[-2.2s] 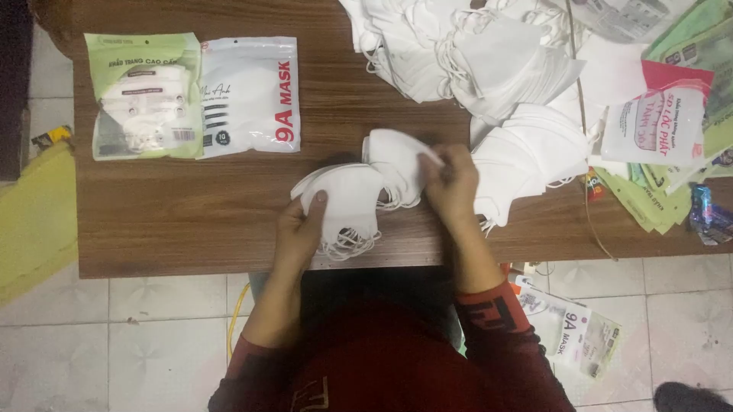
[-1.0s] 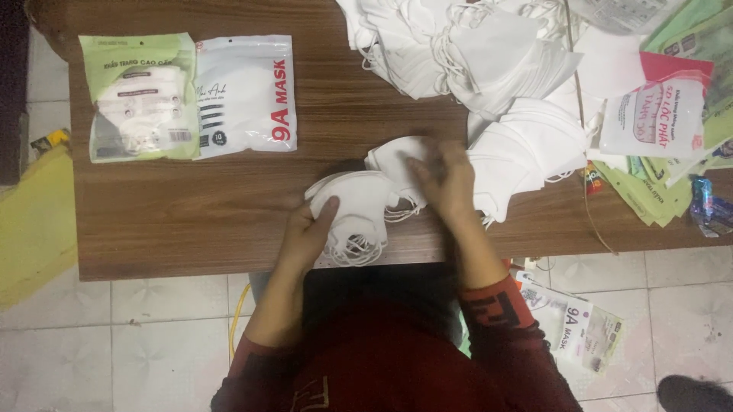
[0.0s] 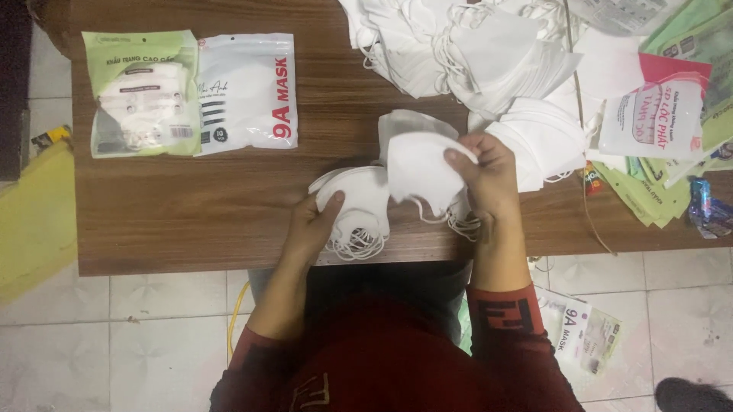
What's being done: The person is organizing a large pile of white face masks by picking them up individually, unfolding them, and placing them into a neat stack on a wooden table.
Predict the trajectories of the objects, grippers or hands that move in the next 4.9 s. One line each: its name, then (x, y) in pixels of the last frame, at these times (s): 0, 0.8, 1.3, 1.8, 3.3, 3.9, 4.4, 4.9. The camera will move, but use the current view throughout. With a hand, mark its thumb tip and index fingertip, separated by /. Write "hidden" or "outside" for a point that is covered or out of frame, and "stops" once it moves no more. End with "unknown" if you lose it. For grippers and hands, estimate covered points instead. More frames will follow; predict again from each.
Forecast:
stack of white face masks: (352, 206) (368, 216) (355, 212) (354, 209) (365, 201) (361, 194) (357, 191) (349, 194)
white face mask: (426, 169) (374, 213) (361, 206) (358, 204) hidden hidden hidden hidden
white face mask: hidden (418, 159) (415, 178) (431, 198) (372, 197) (368, 182) (361, 180) hidden
white face mask: hidden (414, 138) (414, 138) (414, 138) (411, 143) (420, 141) (447, 161) (392, 207)
left hand: (337, 194)/(340, 189) (334, 193)/(348, 201) (344, 200)/(346, 202) (344, 200)/(344, 195) (352, 186)/(354, 185) (338, 186)/(341, 190) (325, 186)/(330, 180) (349, 195)/(366, 205)
right hand: (446, 151)/(458, 143) (385, 195)/(390, 186) (418, 176)/(435, 137) (442, 196)/(437, 187) (411, 151)/(432, 107) (443, 137)/(447, 133) (492, 145)/(499, 141) (410, 183)/(411, 174)

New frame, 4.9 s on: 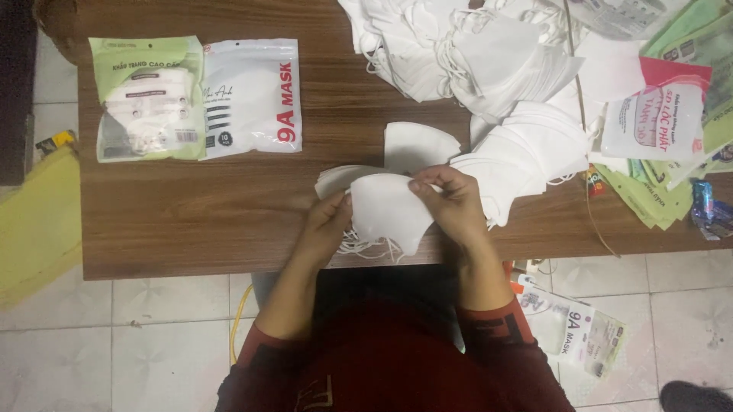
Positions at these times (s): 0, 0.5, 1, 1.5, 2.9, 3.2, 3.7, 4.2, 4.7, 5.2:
stack of white face masks: (349, 197) (353, 200) (362, 203) (360, 203) (367, 200) (368, 197) (361, 189) (366, 196) stops
white face mask: (392, 209) (378, 212) (368, 199) (369, 203) (378, 200) (379, 194) hidden hidden hidden hidden
white face mask: (418, 147) (418, 147) (418, 147) (418, 147) (413, 147) (416, 144) (385, 203) (375, 200) stops
white face mask: hidden hidden hidden hidden hidden hidden (415, 136) (415, 136) (411, 138) (431, 131)
left hand: (349, 198)/(367, 208) (348, 200)/(359, 195) (325, 192)/(341, 185) (332, 192)/(349, 190) (351, 195)/(363, 185) (351, 188)/(361, 177) (328, 173)/(345, 179) (346, 179)/(353, 180) (346, 178)/(353, 181) (357, 181)/(341, 155)
right hand: (410, 186)/(411, 177) (390, 201)/(397, 179) (405, 190)/(410, 178) (408, 187)/(407, 187) (415, 154)/(434, 128) (436, 128)/(441, 122) (402, 179)/(404, 169) (420, 140)/(437, 118) (422, 144)/(439, 111) (428, 135)/(447, 120)

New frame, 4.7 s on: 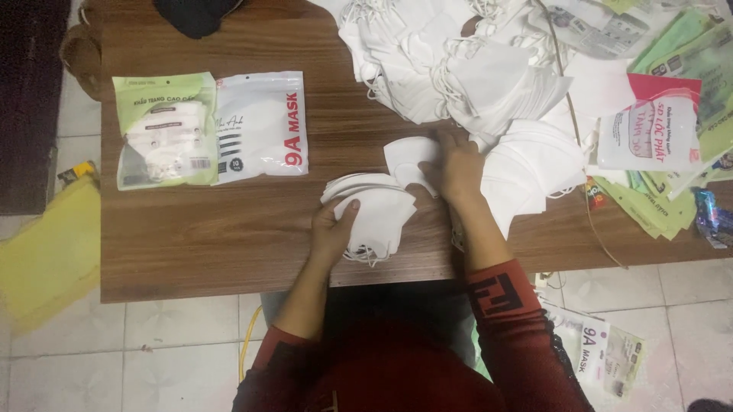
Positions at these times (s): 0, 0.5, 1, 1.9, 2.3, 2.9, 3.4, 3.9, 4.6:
stack of white face masks: (366, 212) (368, 211) (370, 209) (388, 206) stops
white face mask: (412, 161) (429, 154) (387, 218) (377, 210) (379, 209) (393, 197) hidden hidden hidden
white face mask: hidden hidden (481, 204) (481, 204) (481, 204) (490, 204) (412, 212) (395, 200) (397, 201)
left hand: (352, 201)/(359, 203) (362, 203)/(346, 179) (353, 203)/(361, 201) (352, 198)/(357, 197) (361, 200)/(351, 178) (377, 189)/(381, 180) (367, 177)/(383, 182) (379, 186)/(379, 195) (380, 185)/(380, 193)
right hand: (424, 167)/(439, 136) (429, 158)/(446, 143) (394, 218)/(403, 200) (479, 208)/(501, 184) (489, 201)/(502, 190) (503, 201)/(515, 200) (433, 199)/(441, 187) (477, 190)/(492, 174) (511, 202)/(517, 196)

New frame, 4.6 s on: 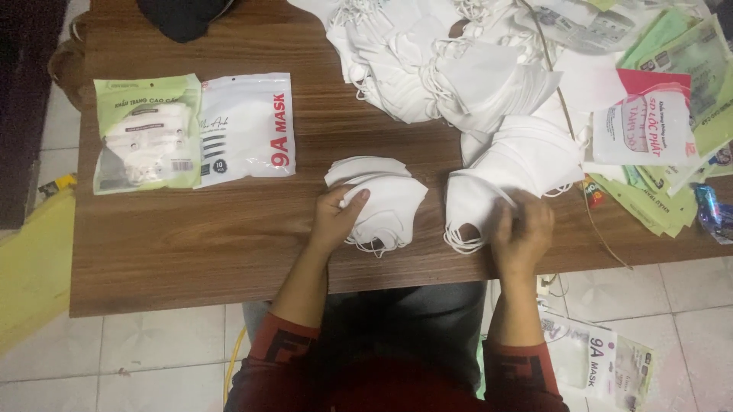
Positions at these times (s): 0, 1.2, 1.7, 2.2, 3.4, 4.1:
white face mask: (475, 203) (470, 191) (470, 192) (472, 188) (399, 211) (394, 211)
left hand: (368, 190)/(368, 198) (371, 192)/(372, 197) (370, 190)/(371, 195) (370, 190)/(372, 193) (364, 192)/(366, 175) (369, 195)/(370, 192)
right hand: (504, 203)/(509, 198) (490, 195)/(505, 189) (495, 194)/(503, 192) (509, 196)/(515, 201) (422, 190)/(419, 183) (479, 195)/(498, 175)

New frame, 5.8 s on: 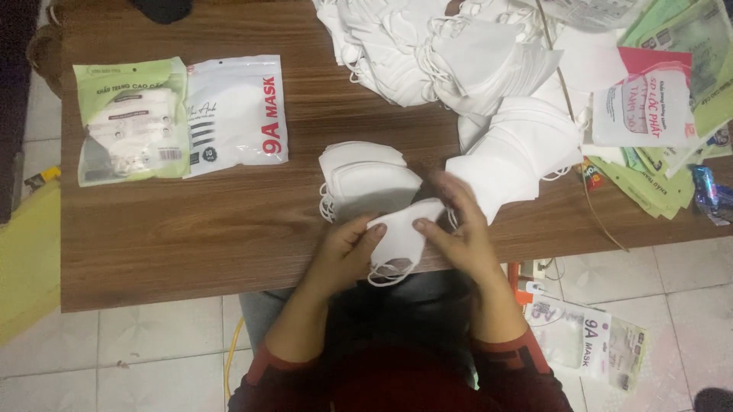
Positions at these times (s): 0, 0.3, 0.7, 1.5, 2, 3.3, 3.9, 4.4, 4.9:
stack of white face masks: (368, 177) (368, 177) (361, 170) (404, 141) stops
white face mask: (402, 232) (388, 234) (321, 205) (355, 204) (356, 204) hidden hidden hidden hidden
white face mask: hidden hidden hidden (413, 149) (418, 150) (365, 222) stops
left hand: (381, 228)/(392, 225) (373, 235)/(379, 218) (299, 212)/(298, 203) (345, 209)/(347, 195) (342, 206)/(343, 190) (345, 209)/(349, 198) stops
right hand: (411, 220)/(432, 181) (399, 226)/(400, 212) (356, 200)/(361, 168) (420, 151)/(432, 124) (430, 151)/(444, 125) (424, 165)/(440, 134) (421, 167)/(442, 127) (416, 169)/(444, 119) (442, 161)/(446, 152)

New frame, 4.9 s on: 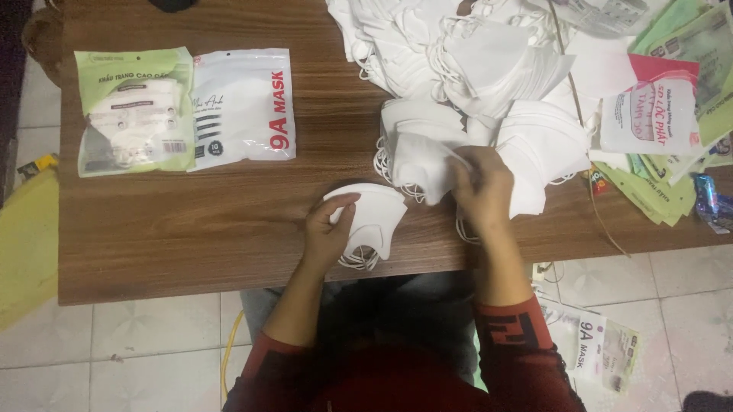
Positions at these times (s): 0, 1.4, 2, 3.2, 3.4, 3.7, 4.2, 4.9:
white face mask: (433, 164) (372, 215) (353, 221) hidden hidden hidden hidden hidden
white face mask: hidden (422, 150) (401, 207) (376, 222) (376, 221) (377, 221) (377, 220) hidden
white face mask: hidden hidden (428, 148) (428, 148) (424, 153) (425, 156) (436, 148) (380, 227)
left hand: (352, 206)/(357, 197) (346, 201)/(342, 176) (345, 201)/(355, 194) (349, 203)/(354, 203) (348, 204)/(354, 203) (349, 203)/(354, 200) (352, 203)/(356, 190) (345, 204)/(357, 204)
right hand: (451, 162)/(456, 154) (432, 155)/(452, 120) (417, 182)/(422, 170) (432, 157)/(460, 131) (449, 151)/(459, 137) (438, 162)/(454, 140) (462, 140)/(469, 138) (389, 210)/(393, 201)

